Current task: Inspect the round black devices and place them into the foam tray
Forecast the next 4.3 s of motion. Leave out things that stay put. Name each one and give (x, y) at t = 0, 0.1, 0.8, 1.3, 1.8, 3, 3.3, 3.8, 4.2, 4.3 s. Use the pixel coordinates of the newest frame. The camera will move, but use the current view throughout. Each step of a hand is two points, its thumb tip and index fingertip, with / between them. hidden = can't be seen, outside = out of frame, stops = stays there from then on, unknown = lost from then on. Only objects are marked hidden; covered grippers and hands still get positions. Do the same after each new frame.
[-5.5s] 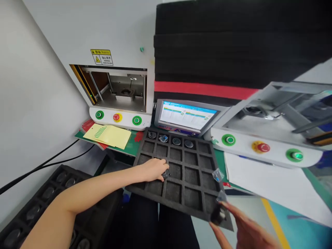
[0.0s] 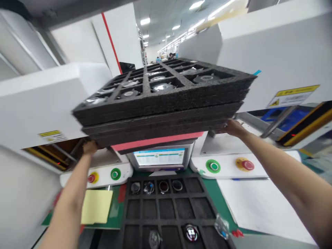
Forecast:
round black smartwatch: (154, 239) (154, 239) (150, 235) (153, 223) outside outside outside outside outside outside
right hand: (221, 118)/(221, 119) (214, 132)/(215, 131) (160, 184)/(163, 176) outside outside outside outside outside outside outside

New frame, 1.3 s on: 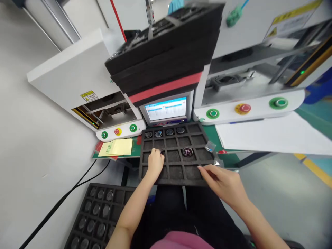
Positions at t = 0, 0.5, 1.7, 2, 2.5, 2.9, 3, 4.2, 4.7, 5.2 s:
round black smartwatch: (161, 152) (185, 198) (193, 210) (192, 206) (193, 201) (178, 185) (180, 189) (193, 189) (188, 137) (199, 126)
left hand: (160, 155)/(162, 154) (185, 198)/(187, 191) (187, 201)/(192, 195) (187, 198)/(192, 192) (189, 196)/(192, 189) (178, 181)/(176, 180) (184, 184)/(183, 185) (189, 189)/(192, 180) (188, 141)/(188, 138) (200, 128)/(195, 130)
right hand: (198, 169)/(203, 177) (195, 195)/(197, 197) (197, 197)/(198, 200) (198, 195)/(199, 195) (205, 198)/(202, 202) (223, 169)/(234, 162) (220, 159)/(232, 154) (196, 187)/(208, 184) (219, 186)/(235, 187) (240, 177)/(256, 175)

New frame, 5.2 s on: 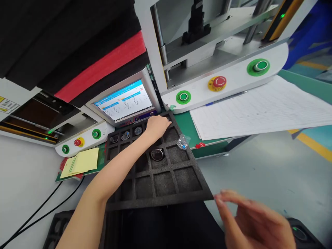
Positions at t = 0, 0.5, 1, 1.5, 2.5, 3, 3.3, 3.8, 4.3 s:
round black smartwatch: (157, 154) (162, 154) (146, 223) outside outside (139, 246) (136, 238) (142, 228) (124, 188)
left hand: (167, 121)/(164, 125) (158, 161)/(156, 154) (147, 231)/(160, 222) outside/(150, 248) outside/(153, 240) outside/(154, 234) (143, 248)/(151, 227) (147, 236)/(154, 220) (127, 186)/(133, 187)
right hand: (215, 194)/(235, 193) (188, 156)/(191, 148) (164, 228)/(165, 224) outside outside (157, 244)/outside (161, 245)/(158, 242) (165, 239)/outside unknown

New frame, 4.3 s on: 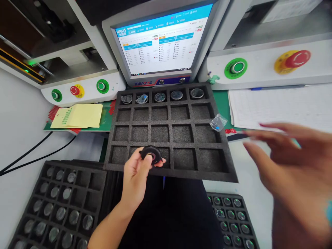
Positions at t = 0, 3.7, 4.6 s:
round black smartwatch: (151, 154) (124, 120) (124, 120)
round black smartwatch: (72, 176) (130, 219) (139, 191)
left hand: (152, 153)/(155, 155) (123, 217)/(142, 206) (142, 192)/(140, 188)

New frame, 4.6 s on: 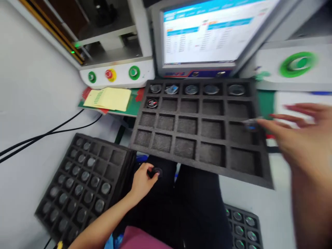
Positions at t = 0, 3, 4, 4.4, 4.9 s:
round black smartwatch: (91, 162) (197, 179) (207, 198) (208, 200) (210, 193)
left hand: (157, 174)/(156, 171) (196, 202)/(203, 169) (178, 173)/(199, 180) (201, 218)/(215, 190) (214, 221)/(222, 176)

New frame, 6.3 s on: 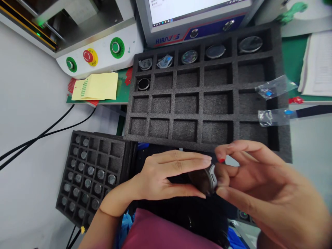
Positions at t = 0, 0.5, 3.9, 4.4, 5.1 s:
round black smartwatch: (205, 178) (207, 179) (205, 185) (172, 95) (172, 99)
left hand: (208, 203)/(223, 162) (209, 208)/(218, 160) (196, 162)/(211, 182) (176, 92)/(172, 86) (163, 163)/(162, 158)
right hand: (213, 190)/(227, 154) (222, 182)/(220, 141) unknown

